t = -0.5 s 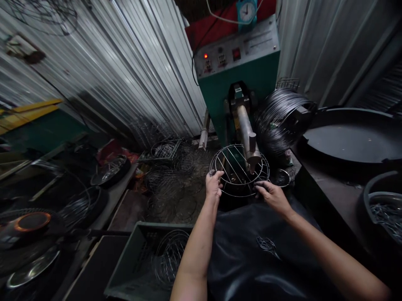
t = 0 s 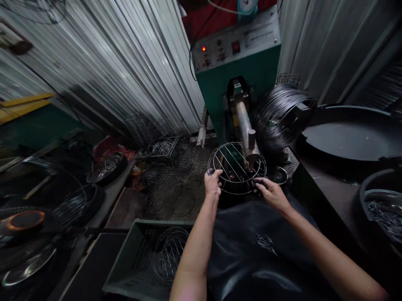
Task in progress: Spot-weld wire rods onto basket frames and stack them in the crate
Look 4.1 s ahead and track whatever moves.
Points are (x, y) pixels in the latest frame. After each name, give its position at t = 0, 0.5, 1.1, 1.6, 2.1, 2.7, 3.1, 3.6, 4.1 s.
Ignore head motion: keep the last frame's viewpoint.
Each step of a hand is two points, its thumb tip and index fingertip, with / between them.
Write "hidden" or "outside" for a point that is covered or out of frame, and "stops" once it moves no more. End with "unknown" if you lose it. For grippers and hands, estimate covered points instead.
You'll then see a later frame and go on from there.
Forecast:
round wire basket frame: (237, 167) (238, 168) (238, 168) (237, 167) (237, 168) (234, 173) (235, 172) (234, 174) (232, 174)
short wire rod: hidden hidden hidden hidden hidden hidden hidden (281, 240) (285, 230)
left hand: (222, 170)/(213, 170) (222, 170)/(214, 170) (222, 168)/(216, 171) (221, 167)/(217, 172) (220, 169)/(216, 175) (203, 177)/(209, 182) (216, 167)/(213, 172) (216, 175)/(211, 178) (215, 176)/(209, 179)
right hand: (255, 182)/(252, 181) (255, 180)/(253, 180) (253, 177)/(252, 178) (253, 175)/(252, 175) (262, 185)/(261, 180) (265, 235)/(265, 239) (264, 236)/(262, 239) (286, 242)/(284, 245) (290, 233)/(288, 231)

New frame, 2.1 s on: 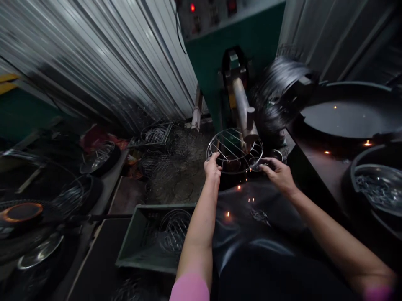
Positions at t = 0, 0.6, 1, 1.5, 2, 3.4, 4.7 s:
short wire rod: hidden hidden hidden (275, 214) (280, 205) (249, 166) (250, 159)
left hand: (218, 152)/(213, 159) (200, 161)/(207, 166) (213, 150)/(211, 155) (214, 158)/(208, 162) (213, 159)/(207, 162) (217, 156)/(208, 155) (220, 150)/(215, 154)
right hand: (259, 165)/(259, 161) (261, 211)/(261, 214) (260, 212)/(258, 215) (280, 215)/(278, 218) (284, 207)/(282, 206) (250, 165)/(248, 165) (251, 157)/(250, 158)

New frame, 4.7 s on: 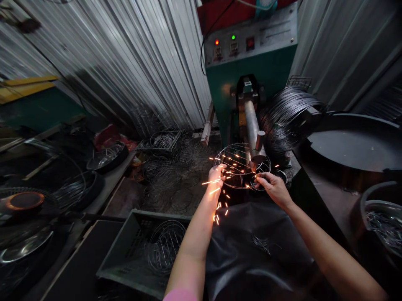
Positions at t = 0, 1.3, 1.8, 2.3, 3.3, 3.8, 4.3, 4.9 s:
right hand: (257, 177)/(255, 178) (268, 196)/(270, 197) unknown

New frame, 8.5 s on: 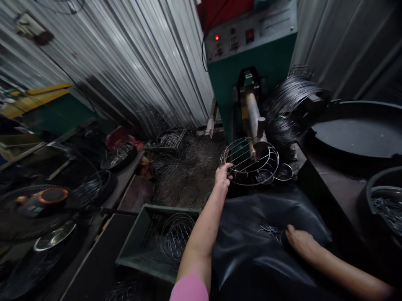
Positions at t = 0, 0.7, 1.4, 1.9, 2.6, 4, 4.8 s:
round wire basket frame: (249, 161) (242, 163) (246, 160) (244, 159) (244, 159) (242, 161) (241, 162)
short wire rod: hidden hidden (262, 176) (268, 168) (259, 173) hidden hidden
left hand: (233, 163)/(227, 166) (229, 167)/(224, 167) (229, 162)/(222, 162) (227, 162)/(221, 164) (227, 162)/(222, 164) (224, 157)/(220, 161) (223, 164)/(219, 168)
right hand: (293, 235)/(288, 238) (288, 221)/(283, 219) (262, 176)/(260, 177) (268, 167)/(266, 168) (260, 172)/(258, 172) (279, 231)/(275, 235) (287, 230)/(282, 233)

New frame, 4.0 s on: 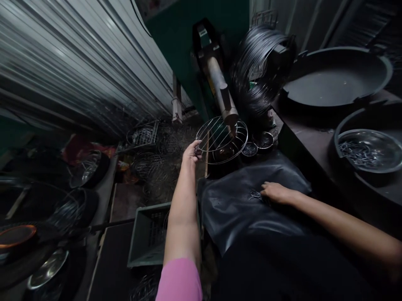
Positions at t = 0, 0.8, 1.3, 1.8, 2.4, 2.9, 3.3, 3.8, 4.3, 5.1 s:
short wire rod: hidden (267, 193) (243, 150) (237, 148) (237, 144) (237, 142) hidden hidden hidden hidden
short wire rod: hidden hidden hidden hidden hidden hidden hidden hidden (258, 179) (238, 147)
left hand: (202, 140)/(199, 146) (201, 148)/(198, 152) (201, 148)/(198, 153) (201, 143)/(196, 146) (205, 140)/(202, 145) stops
right hand: (267, 195)/(265, 199) (273, 192)/(270, 195) (246, 148)/(246, 149) (236, 147)/(236, 148) (237, 140)/(237, 143) (237, 138)/(237, 141) (243, 142)/(241, 142) (260, 199)/(259, 204) (257, 180)/(257, 182) (238, 144)/(236, 146)

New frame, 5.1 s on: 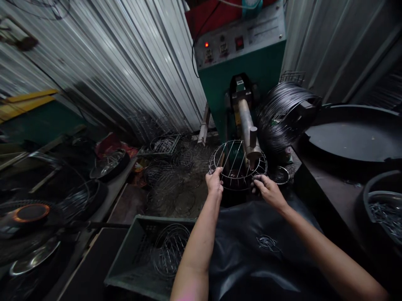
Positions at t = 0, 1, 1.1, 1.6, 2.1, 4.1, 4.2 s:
right hand: (254, 179)/(251, 180) (254, 183)/(253, 183) (254, 183)/(253, 182) (255, 181)/(253, 180) (256, 177)/(253, 177) (297, 210)/(292, 207) (296, 194)/(292, 191)

